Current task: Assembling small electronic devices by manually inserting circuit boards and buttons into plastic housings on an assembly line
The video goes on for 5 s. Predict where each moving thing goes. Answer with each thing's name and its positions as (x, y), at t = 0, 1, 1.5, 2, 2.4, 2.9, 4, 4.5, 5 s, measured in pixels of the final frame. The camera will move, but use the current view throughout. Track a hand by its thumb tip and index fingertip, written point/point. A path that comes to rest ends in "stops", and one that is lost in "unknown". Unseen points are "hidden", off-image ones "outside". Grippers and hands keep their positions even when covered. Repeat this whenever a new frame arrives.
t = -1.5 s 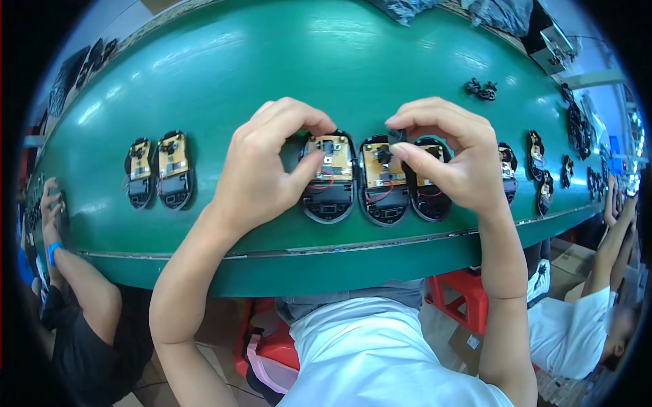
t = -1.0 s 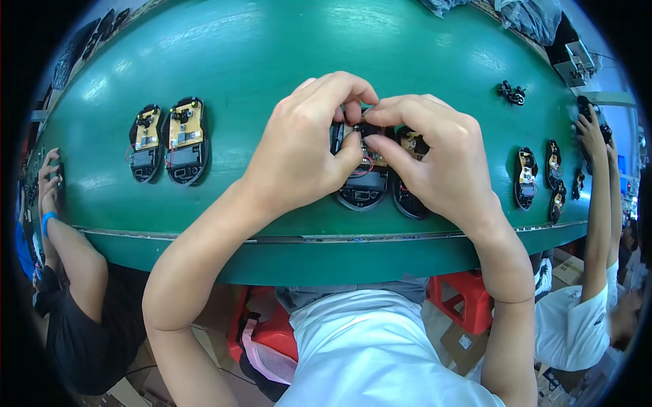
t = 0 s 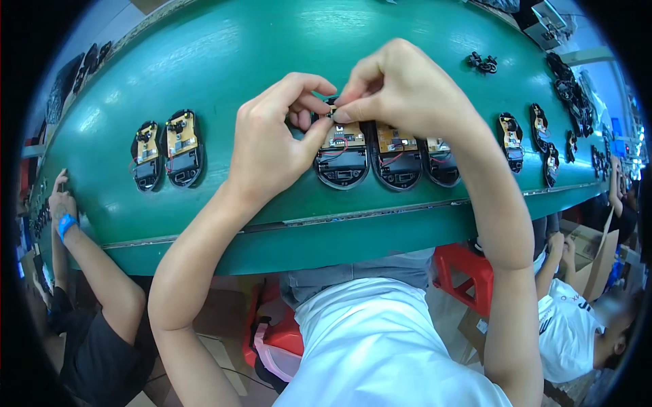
black mouse base with circuit board: (183, 149) (185, 159) (319, 144) (322, 146) (313, 129) (318, 123) (329, 131) (337, 132) (333, 128)
black scroll wheel: (335, 112) (368, 113) (368, 113) (368, 113) (368, 113) (368, 113) hidden hidden hidden
black scroll wheel: hidden (465, 63) (417, 80) (330, 110) (388, 88) hidden hidden (383, 121) (388, 111)
left hand: (324, 120)/(327, 94) (178, 151)/(169, 126) (326, 137)/(323, 112) (312, 126)/(312, 107) (295, 115)/(284, 106) (284, 109)/(277, 103) (331, 141)/(332, 111) (333, 140)/(331, 132) (328, 142)/(337, 101)
right hand: (349, 117)/(350, 106) (468, 69)/(465, 60) (421, 84)/(413, 75) (347, 113)/(341, 103) (391, 89)/(373, 81) (430, 63)/(412, 70) (359, 128)/(365, 121) (362, 137)/(362, 127) (368, 128)/(365, 121)

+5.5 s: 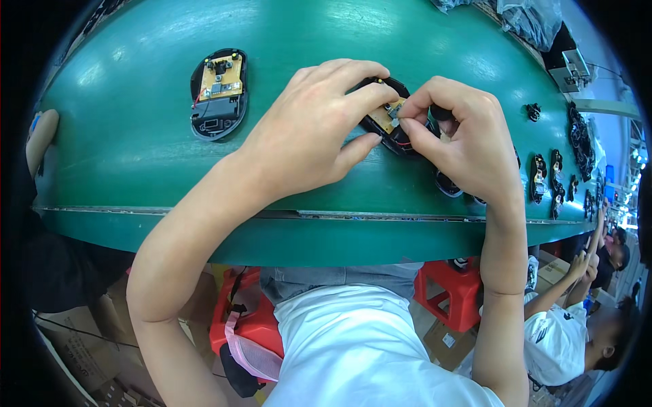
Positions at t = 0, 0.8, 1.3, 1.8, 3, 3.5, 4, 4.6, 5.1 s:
black mouse base with circuit board: (393, 117) (400, 118) (408, 121) (419, 123) (419, 158) (425, 157) (434, 158) (452, 161) (458, 162)
black scroll wheel: (440, 112) (448, 117) (441, 98) (448, 99) (443, 124) (431, 131) (443, 129) (441, 132) (440, 135)
left hand: (364, 136)/(393, 96) (367, 139)/(405, 100) (375, 133)/(405, 94) (386, 136)/(417, 97) (408, 132)/(422, 113) (412, 127)/(435, 111) (418, 132)/(441, 105) (411, 154)/(434, 114) (400, 143)/(421, 101)
right hand: (416, 125)/(416, 114) (423, 125)/(424, 122) (428, 123)/(436, 129) (431, 121)/(441, 118) (442, 140)/(449, 113) (435, 142)/(448, 127) (439, 138)/(447, 119) (426, 165)/(445, 147) (439, 155)/(441, 134)

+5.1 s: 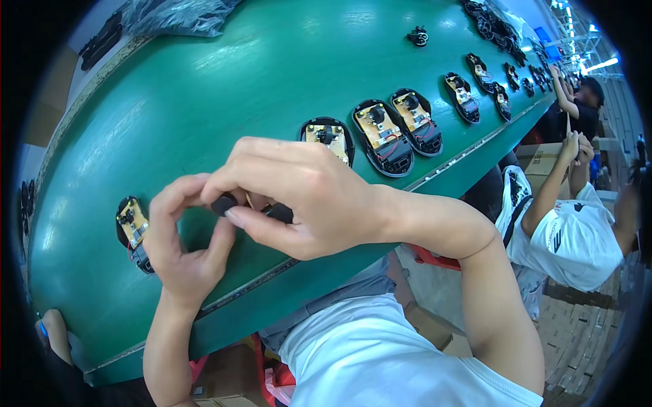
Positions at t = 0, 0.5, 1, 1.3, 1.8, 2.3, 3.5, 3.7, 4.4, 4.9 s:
black mouse base with circuit board: (267, 206) (276, 199) (283, 194) (292, 199) (296, 193) (304, 187) (314, 179) (319, 175) (370, 107) (370, 107)
black mouse base with circuit board: (134, 233) (134, 233) (134, 233) (134, 233) (134, 233) (134, 233) (134, 233) (134, 233) (179, 194) (198, 209)
black scroll wheel: (224, 203) (219, 214) (256, 150) (282, 171) (289, 162) (298, 151) (305, 148) (310, 143) (359, 87) (359, 87)
left hand: (228, 213)/(202, 177) (204, 216)/(190, 181) (248, 179)/(238, 136) (265, 180)/(258, 137) (269, 177)/(266, 134) (281, 168)/(275, 133) (288, 162)/(291, 136) (294, 158)/(296, 130) (156, 207)/(140, 176) (186, 219)/(175, 192)
right hand: (239, 219)/(223, 203) (238, 225)/(221, 207) (265, 169)/(265, 140) (289, 178)/(281, 156) (297, 169)/(294, 152) (305, 158)/(292, 143) (316, 152)/(317, 140) (321, 147)/(323, 140) (410, 25)/(432, 19) (159, 202)/(163, 189)

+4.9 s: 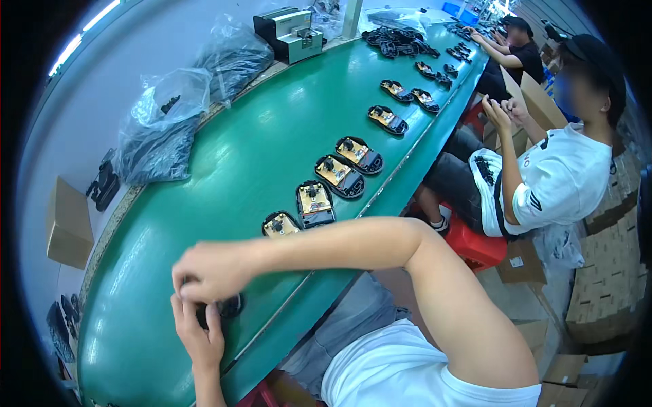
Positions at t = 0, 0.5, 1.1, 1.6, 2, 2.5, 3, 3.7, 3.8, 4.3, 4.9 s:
black mouse base with circuit board: (219, 303) (211, 300) (220, 292) (221, 300) (224, 294) (229, 300) (231, 298) (231, 292) (234, 291) (235, 282) (238, 275)
black scroll wheel: hidden hidden hidden hidden (223, 264) hidden hidden (215, 288) (217, 288) (219, 272) (227, 263)
left hand: (209, 308)/(197, 292) (202, 311)/(197, 299) (203, 294)/(199, 284) (203, 303)/(196, 293) (212, 296)/(204, 284) (213, 302)/(202, 297) (209, 302)/(200, 302) (214, 304)/(205, 304) (216, 303)/(208, 302) (224, 285)/(211, 278) (229, 271)/(216, 262)
right hand: (187, 296)/(188, 290) (229, 335)/(226, 321) (218, 262)/(213, 249) (218, 279)/(205, 269) (232, 268)/(214, 259) (213, 282)/(207, 285) (219, 300)/(209, 293) (215, 301)/(211, 286) (219, 301)/(214, 288) (228, 277)/(215, 267) (236, 264)/(226, 256)

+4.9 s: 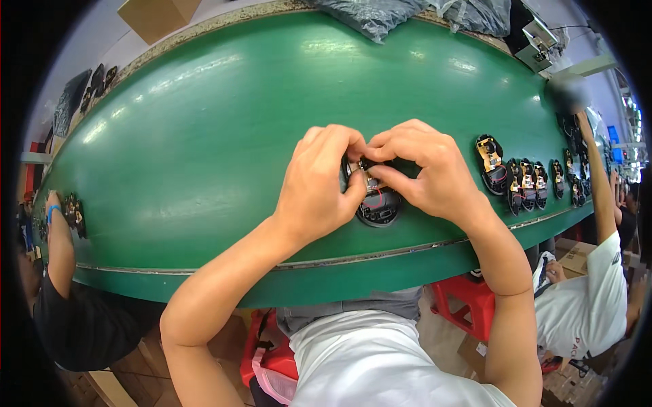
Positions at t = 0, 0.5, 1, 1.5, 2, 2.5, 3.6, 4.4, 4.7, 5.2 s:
black mouse base with circuit board: (373, 189) (368, 211) (375, 209) (379, 202) (413, 186) (428, 156) (401, 199) (463, 177) stops
black scroll wheel: (368, 164) (374, 158) (381, 162) (386, 157) (387, 163) (391, 161) hidden hidden hidden hidden
bunch of black scroll wheels: (394, 161) (394, 161) (394, 161) hidden hidden hidden (479, 155) hidden hidden hidden
left hand: (355, 172)/(358, 152) (364, 162)/(362, 143) (375, 163)/(371, 143) (379, 162)/(375, 147) (375, 171)/(377, 148) (371, 188)/(379, 156) (405, 198)/(396, 145) (411, 187)/(404, 168) (416, 182)/(400, 178) (418, 176)/(414, 170)
right hand: (376, 175)/(375, 157) (382, 156)/(382, 142) (393, 171)/(389, 151) (392, 168)/(392, 150) (394, 172)/(391, 160) (404, 169)/(400, 150) (470, 136)/(468, 131) (393, 150)/(391, 150) (408, 142)/(402, 142) (433, 139)/(409, 138)

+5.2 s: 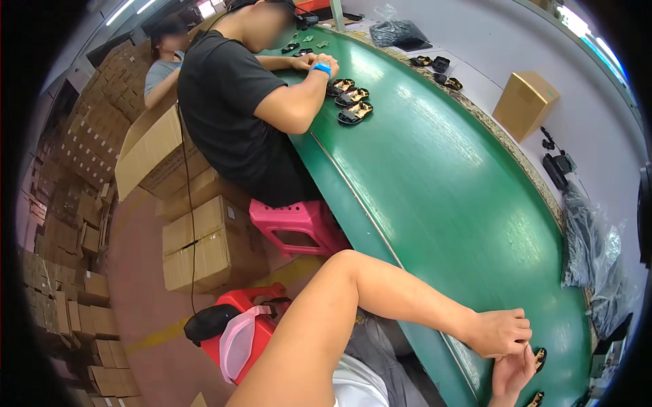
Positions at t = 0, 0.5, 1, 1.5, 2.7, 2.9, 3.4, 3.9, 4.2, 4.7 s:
right hand: (530, 345)/(523, 332) (528, 351)/(521, 334) (520, 352)/(517, 337) (509, 347)/(509, 344) (521, 347)/(510, 356) (520, 348)/(508, 363) (518, 347)/(508, 359) (512, 350)/(509, 355) (514, 350)/(512, 354) (513, 350)/(504, 362)

